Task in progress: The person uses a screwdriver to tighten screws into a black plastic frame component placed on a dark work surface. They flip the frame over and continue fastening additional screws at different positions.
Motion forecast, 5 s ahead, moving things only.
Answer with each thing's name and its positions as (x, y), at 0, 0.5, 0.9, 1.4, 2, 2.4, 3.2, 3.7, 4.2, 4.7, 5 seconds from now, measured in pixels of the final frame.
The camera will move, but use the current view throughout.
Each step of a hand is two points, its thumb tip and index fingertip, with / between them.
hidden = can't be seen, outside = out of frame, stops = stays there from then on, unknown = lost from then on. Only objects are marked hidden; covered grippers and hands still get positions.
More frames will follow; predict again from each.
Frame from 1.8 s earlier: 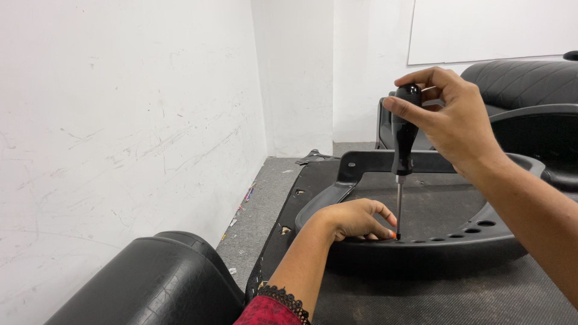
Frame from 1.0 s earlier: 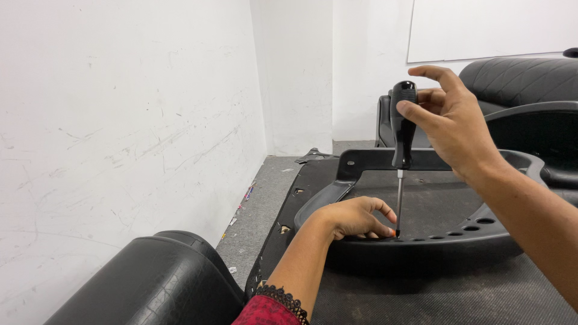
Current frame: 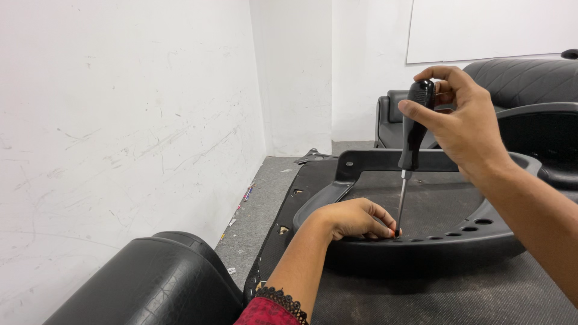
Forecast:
right hand: (404, 109)/(416, 85) (404, 104)/(414, 85) (419, 98)/(417, 81) (416, 96)/(420, 83) (418, 104)/(422, 80) (408, 112)/(425, 84) (420, 105)/(425, 80) (408, 115)/(427, 82) (411, 108)/(421, 83) (419, 104)/(418, 81) (405, 110)/(421, 83)

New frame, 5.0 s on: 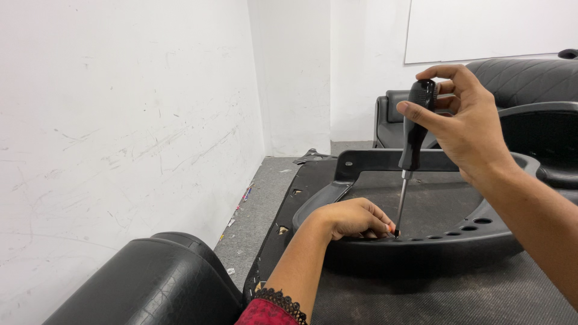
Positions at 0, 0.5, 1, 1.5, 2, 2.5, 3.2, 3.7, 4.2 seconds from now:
left hand: (389, 230)/(393, 235) (389, 230)/(394, 233) (389, 230)/(393, 233) (390, 234)/(392, 235) (391, 237)/(395, 229) stops
right hand: (403, 111)/(419, 83) (401, 114)/(416, 83) (398, 118)/(416, 83) (409, 116)/(421, 80) (399, 126)/(423, 82) (408, 122)/(414, 79) (390, 138)/(415, 80) (399, 146)/(415, 77) (401, 130)/(423, 75)

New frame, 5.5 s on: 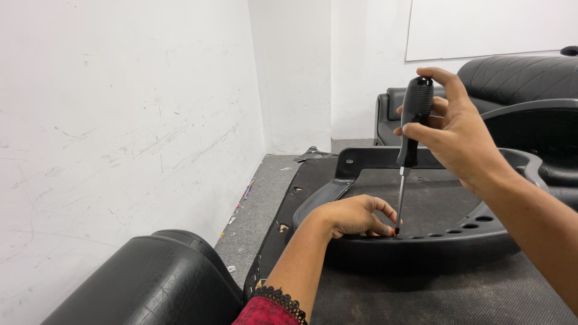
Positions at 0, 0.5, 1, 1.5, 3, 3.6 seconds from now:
right hand: (403, 132)/(423, 73) (394, 132)/(418, 72) (395, 131)/(418, 77) (396, 128)/(419, 76) (390, 138)/(409, 74) (393, 127)/(413, 76)

